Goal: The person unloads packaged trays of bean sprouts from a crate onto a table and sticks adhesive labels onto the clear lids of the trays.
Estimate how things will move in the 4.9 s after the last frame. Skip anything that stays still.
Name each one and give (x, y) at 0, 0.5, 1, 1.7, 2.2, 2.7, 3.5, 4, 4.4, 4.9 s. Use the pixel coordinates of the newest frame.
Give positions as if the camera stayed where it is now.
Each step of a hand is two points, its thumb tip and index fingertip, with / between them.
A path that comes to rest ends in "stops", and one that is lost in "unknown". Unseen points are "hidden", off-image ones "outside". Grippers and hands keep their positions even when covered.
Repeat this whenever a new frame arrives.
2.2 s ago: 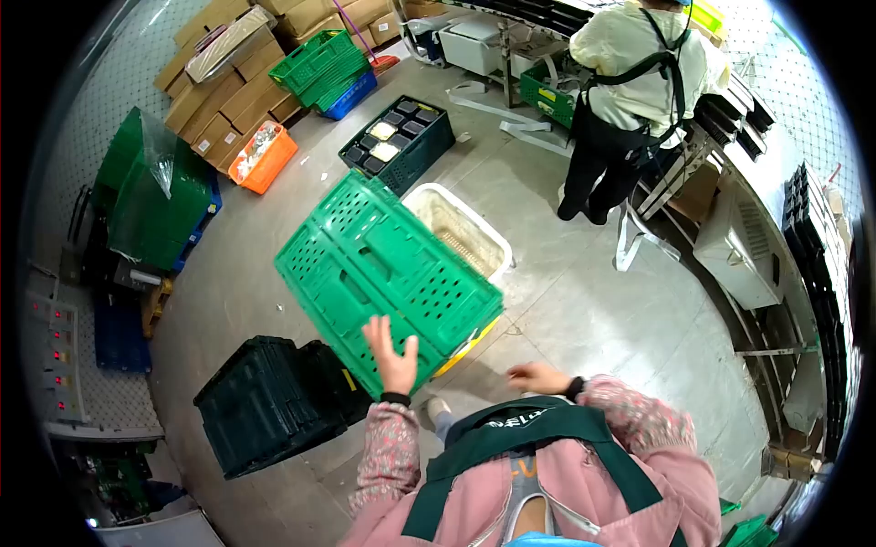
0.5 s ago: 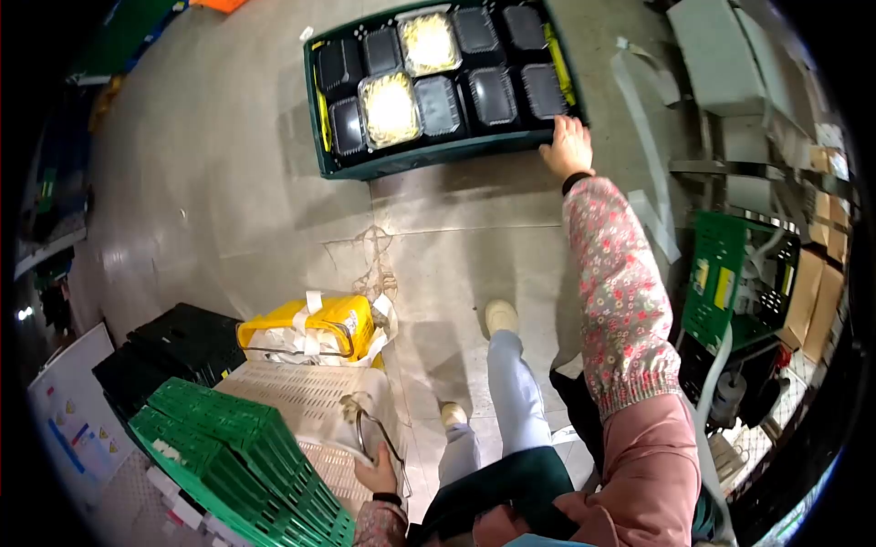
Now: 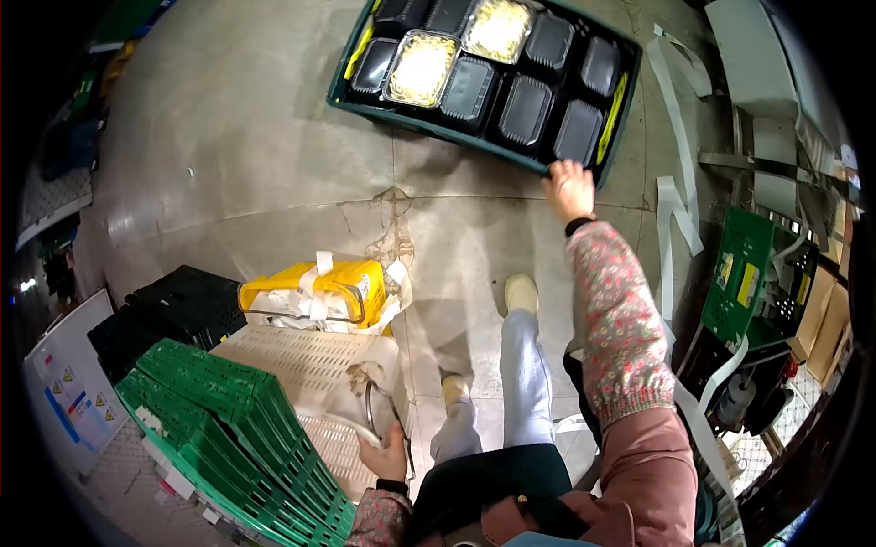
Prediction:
dark green crate with yellow handles: (486, 79) (536, 196) (540, 243) (488, 456) (464, 503) (462, 499) (448, 503) stops
stack of bean sprout trays: (578, 133) (578, 133) (578, 133) (578, 133) (578, 133) (578, 133) (578, 133) (433, 514) (430, 488) (431, 497)
left hand: (395, 424)/(371, 418) (399, 427)/(362, 416) (398, 430)/(358, 417) outside outside outside (426, 510)/(428, 505) (426, 517)/(429, 506) (409, 496)/(418, 488) (423, 502)/(420, 499)
right hand: (547, 181)/(555, 171) (558, 305)/(560, 305) (548, 295)/(545, 300) (500, 467)/(495, 472) (459, 503)/(459, 504) (448, 507)/(448, 505) (473, 509)/(474, 504) (475, 519)/(475, 512) (468, 512)/(469, 506) (473, 514)/(468, 509)

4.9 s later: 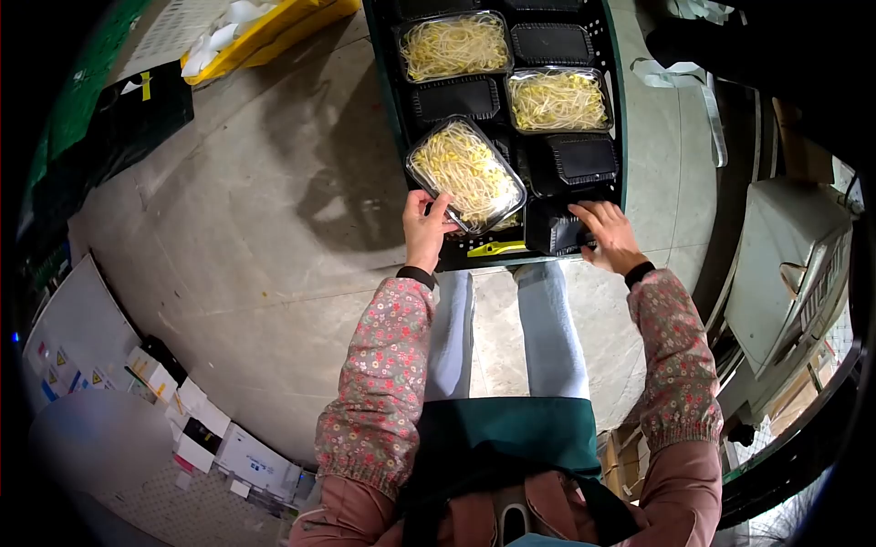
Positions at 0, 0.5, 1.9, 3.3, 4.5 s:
stack of bean sprout trays: (465, 174) (469, 175) (493, 194) (479, 195) hidden
left hand: (446, 193)/(437, 197) (439, 193)/(432, 198) (461, 207)/(449, 205) (440, 196)/(430, 180) unknown
right hand: (591, 242)/(576, 204) (567, 237)/(558, 186) (584, 190)/(584, 141) (533, 215)/(538, 185) unknown

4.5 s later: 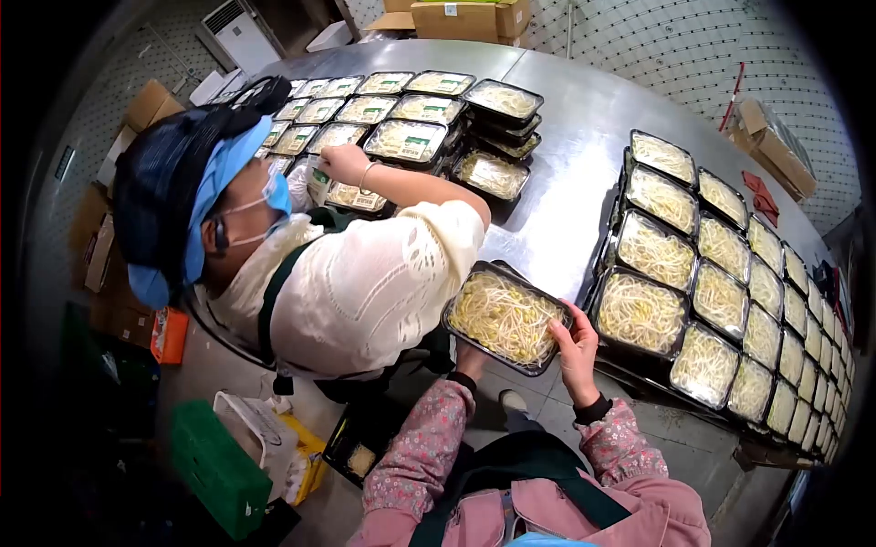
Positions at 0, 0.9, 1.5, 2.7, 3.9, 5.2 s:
stack of bean sprout trays: (506, 317) (507, 286) (571, 156) hidden hidden hidden
left hand: (488, 328)/(480, 315) (492, 292)/(493, 288) (551, 195)/(549, 190) (426, 485)/(425, 487) (433, 500)/(433, 491) (429, 498)/(427, 500)
right hand: (554, 324)/(559, 303) (546, 340)/(571, 292) (591, 167)/(584, 152) (431, 471)/(428, 465) (418, 485)/(419, 487) (391, 475)/(370, 476)

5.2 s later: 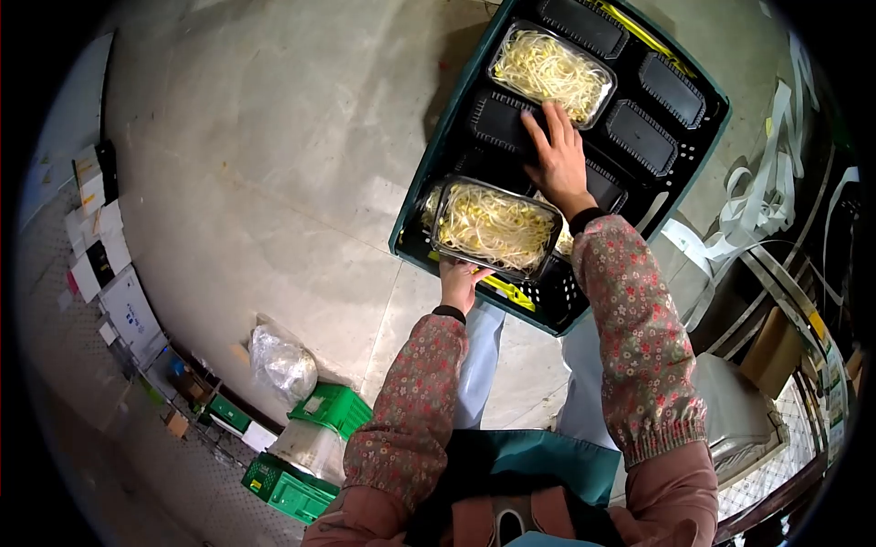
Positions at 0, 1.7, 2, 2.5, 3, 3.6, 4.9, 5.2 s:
stack of bean sprout trays: hidden hidden hidden hidden hidden (572, 83) (518, 217) (517, 218)
left hand: (473, 256)/(460, 240) (756, 533)/(774, 510) (760, 546)/(766, 532) (762, 526)/(768, 517) (752, 539)/(750, 533) (536, 210)/(514, 207) (483, 218)/(475, 196) (483, 221)/(476, 200)

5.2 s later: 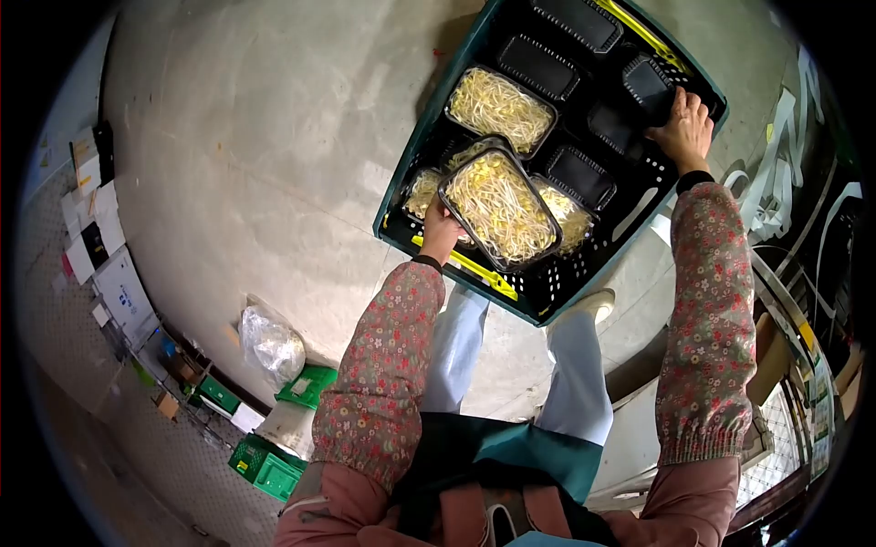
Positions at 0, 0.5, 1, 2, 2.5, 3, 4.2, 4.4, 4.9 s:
stack of bean sprout trays: (498, 206) (521, 229) (499, 239) outside stops
right hand: (655, 130)/(678, 84) (588, 228)/(563, 227) (533, 249)/(556, 207) outside unknown

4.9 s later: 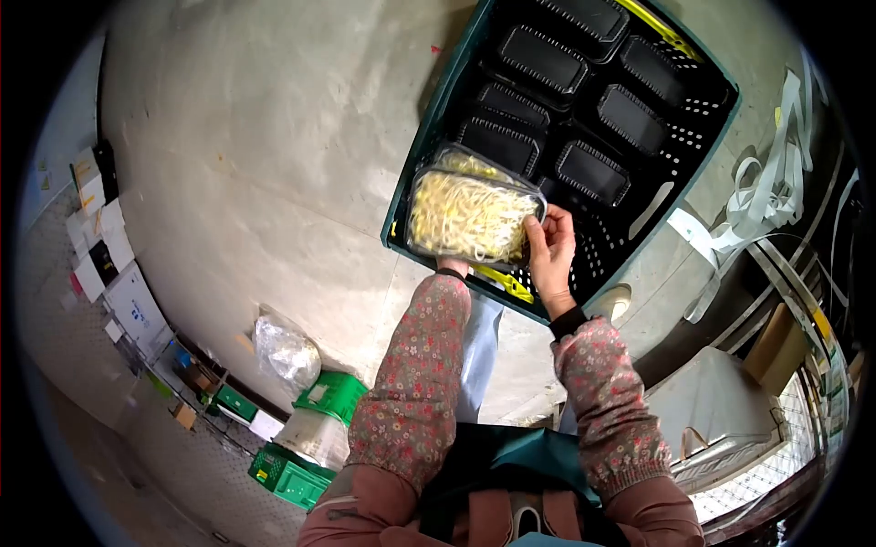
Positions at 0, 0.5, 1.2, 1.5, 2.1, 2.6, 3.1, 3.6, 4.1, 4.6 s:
stack of bean sprout trays: (474, 215) (528, 305) outside outside hidden hidden hidden hidden hidden hidden
stack of bean sprout trays: hidden hidden hidden hidden hidden (510, 151) (491, 139) (506, 148) (524, 156) (501, 161)
left hand: (443, 219)/(450, 207) (500, 320)/(492, 279) outside outside (738, 546)/(740, 533) (498, 232)/(463, 235) (525, 130)/(452, 151) (466, 169)/(489, 148) (484, 174)/(477, 161) (483, 198)/(473, 180)
right hand: (529, 220)/(538, 212) (641, 404)/(658, 385) outside unknown

